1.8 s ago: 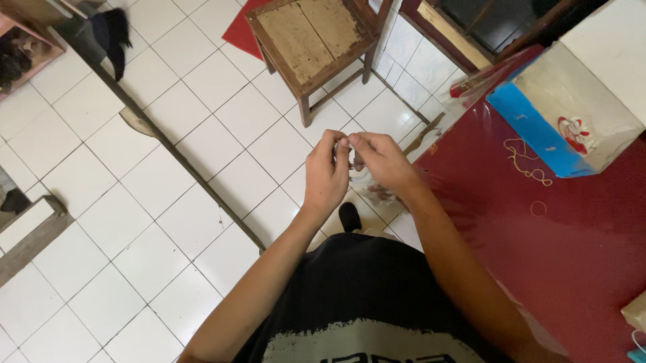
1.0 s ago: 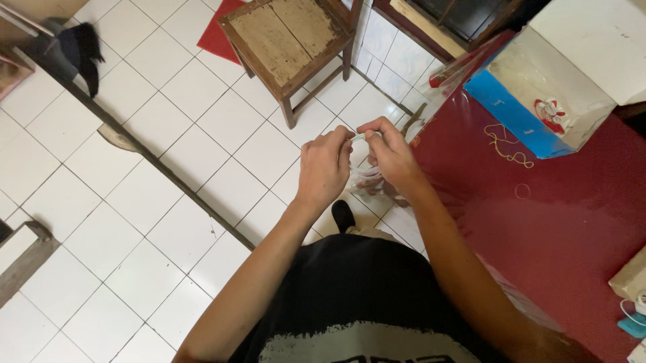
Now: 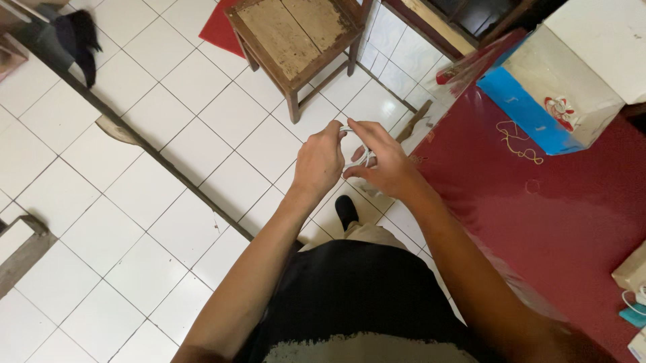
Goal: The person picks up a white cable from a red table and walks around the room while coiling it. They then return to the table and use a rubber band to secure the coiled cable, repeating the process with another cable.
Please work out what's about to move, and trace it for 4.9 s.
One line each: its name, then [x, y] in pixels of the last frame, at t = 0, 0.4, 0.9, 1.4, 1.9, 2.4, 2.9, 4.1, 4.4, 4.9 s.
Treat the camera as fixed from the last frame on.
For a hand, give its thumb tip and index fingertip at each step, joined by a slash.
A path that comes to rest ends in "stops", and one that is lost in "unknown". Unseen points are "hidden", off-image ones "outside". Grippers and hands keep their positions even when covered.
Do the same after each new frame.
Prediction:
coiled white cable: [358, 147] [359, 155] [384, 142] [451, 111] [450, 66] [456, 78] [499, 66] [534, 65] [521, 72] [501, 77]
left hand: [337, 136]/[338, 132] [340, 141]/[351, 118] [377, 155]/[370, 111] [428, 120]/[443, 85] [431, 75]/[464, 41] [443, 79]/[472, 55] [487, 65]/[524, 42] [531, 58]/[572, 51] [523, 59]/[550, 59] [506, 79]/[499, 82]
right hand: [343, 179]/[347, 118] [346, 173]/[352, 125] [376, 153]/[373, 121] [442, 115]/[448, 91] [464, 62]/[464, 52] [467, 76]/[468, 72] [509, 67]/[505, 66] [542, 76]/[540, 76] [531, 84]/[528, 83] [516, 78]/[513, 77]

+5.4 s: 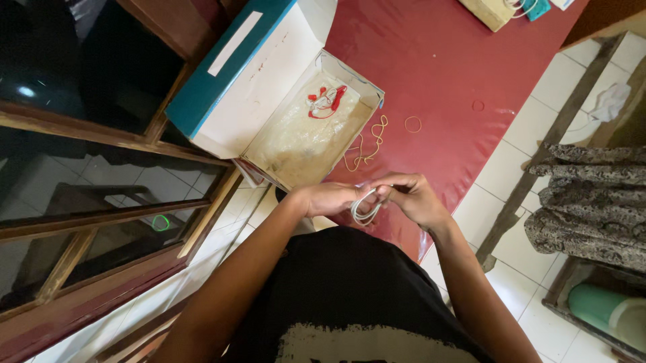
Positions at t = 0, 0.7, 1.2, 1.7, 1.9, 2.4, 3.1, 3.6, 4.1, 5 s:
coiled white cable: [364, 205] [359, 191] [335, 177] [322, 178] [339, 168] [385, 172] [410, 200] [422, 201] stops
yellow rubber band strand: [353, 154] [353, 154] [353, 157] [344, 162] [355, 179] [377, 189] [400, 213] [409, 210] stops
left hand: [370, 185]/[377, 211] [361, 196]/[368, 202] [328, 188]/[322, 178] [315, 191]/[310, 179] [330, 181]/[327, 168] [381, 185]/[383, 184] [405, 208]/[392, 217] [419, 210]/[412, 218] [417, 205]/[417, 217] [416, 210]/[412, 218]
right hand: [379, 189]/[370, 186] [372, 187]/[363, 183] [356, 164]/[357, 154] [341, 173]/[339, 168] [359, 175]/[357, 172] [394, 197]/[395, 194] [433, 224]/[439, 217] [434, 229]/[440, 223] [441, 228]/[446, 223] [441, 226]/[451, 222]

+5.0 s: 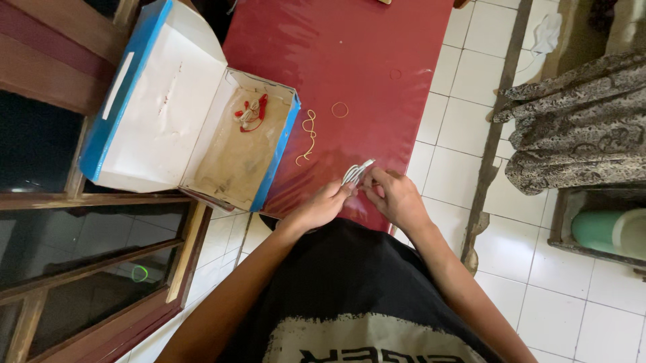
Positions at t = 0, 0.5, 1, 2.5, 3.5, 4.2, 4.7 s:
coiled white cable: [353, 175] [362, 203] [348, 174] [375, 205] [370, 172] [364, 179] [374, 191]
yellow rubber band strand: [360, 186] [374, 204] [353, 196] hidden [369, 181] [370, 190] [377, 182]
left hand: [351, 183]/[356, 193] [355, 209]/[347, 205] [343, 182]/[336, 184] [377, 209]/[378, 203] [370, 187]/[370, 192] [361, 188]/[364, 190] [375, 179]/[380, 182]
right hand: [366, 190]/[373, 183] [388, 211]/[386, 207] [369, 218]/[366, 217] [388, 203]/[384, 197] [372, 197]/[370, 207] [378, 194]/[375, 196] [384, 189]/[376, 198]

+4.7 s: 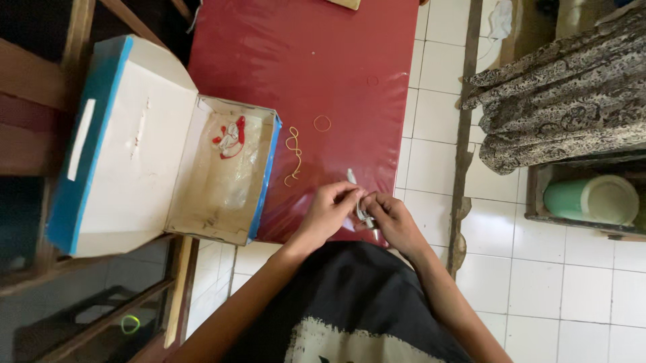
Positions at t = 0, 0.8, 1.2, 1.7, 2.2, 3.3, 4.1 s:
coiled white cable: [360, 205] [359, 195] [363, 188] [358, 195] [353, 199] [348, 186] [346, 194]
yellow rubber band strand: [361, 196] [362, 193] [365, 192] [362, 196] [353, 194] [353, 188] [347, 188]
left hand: [360, 194]/[365, 196] [360, 197]/[361, 197] [363, 192]/[365, 195] [360, 198]/[359, 203] [356, 196]/[352, 198] [349, 185]/[347, 190] [346, 187]/[346, 195]
right hand: [370, 201]/[363, 210] [373, 193]/[377, 192] [370, 200]/[386, 191] [364, 208]/[376, 193] [360, 209]/[360, 194] [358, 192]/[363, 190] [351, 199]/[352, 190]

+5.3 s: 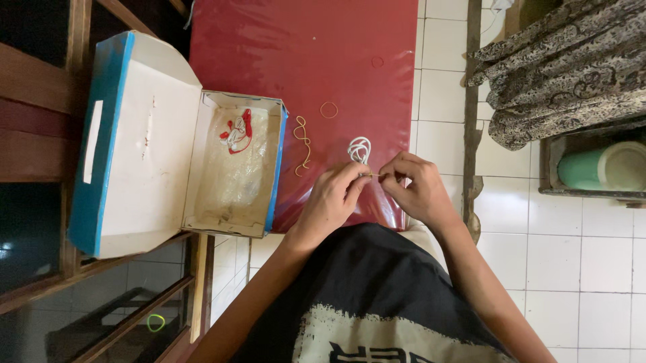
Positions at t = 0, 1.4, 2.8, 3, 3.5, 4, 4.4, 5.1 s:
coiled white cable: [359, 159] [359, 175] [362, 182] [361, 187] [351, 187] [354, 186] [357, 175] [363, 169]
left hand: [367, 178]/[366, 174] [351, 174]/[354, 182] [363, 180]/[364, 181] [359, 179]/[360, 181] [345, 174]/[346, 173] [351, 176]/[347, 177] [355, 173]/[354, 173] [365, 172]/[363, 172]
right hand: [388, 176]/[383, 174] [381, 183]/[381, 180] [370, 186]/[371, 175] [367, 185]/[370, 176] [354, 189]/[348, 171] [358, 180]/[357, 174] [363, 176]/[356, 177] [367, 177]/[368, 171]

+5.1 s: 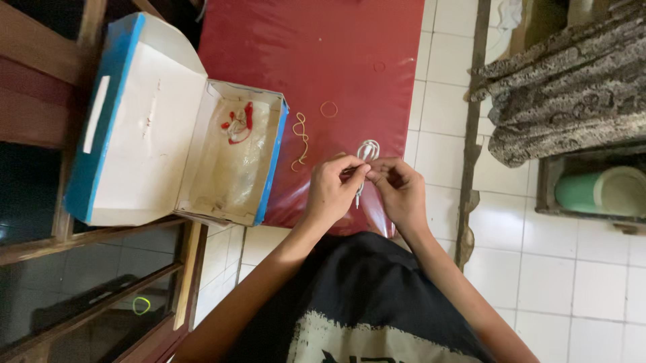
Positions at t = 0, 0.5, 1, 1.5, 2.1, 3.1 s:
coiled white cable: [365, 164] [377, 168] [390, 170] [404, 164] [391, 167] [222, 147]
yellow rubber band strand: [366, 165] [381, 168] [395, 169] [405, 167] [390, 175] [222, 147]
left hand: [367, 166]/[365, 166] [378, 165]/[376, 168] [394, 169]/[391, 169] [404, 158]/[403, 162] [390, 170]/[390, 170] [222, 155]/[217, 148]
right hand: [370, 173]/[371, 166] [386, 174]/[389, 168] [401, 168]/[400, 169] [411, 171]/[413, 169] [389, 184]/[390, 163] [249, 146]/[250, 129]

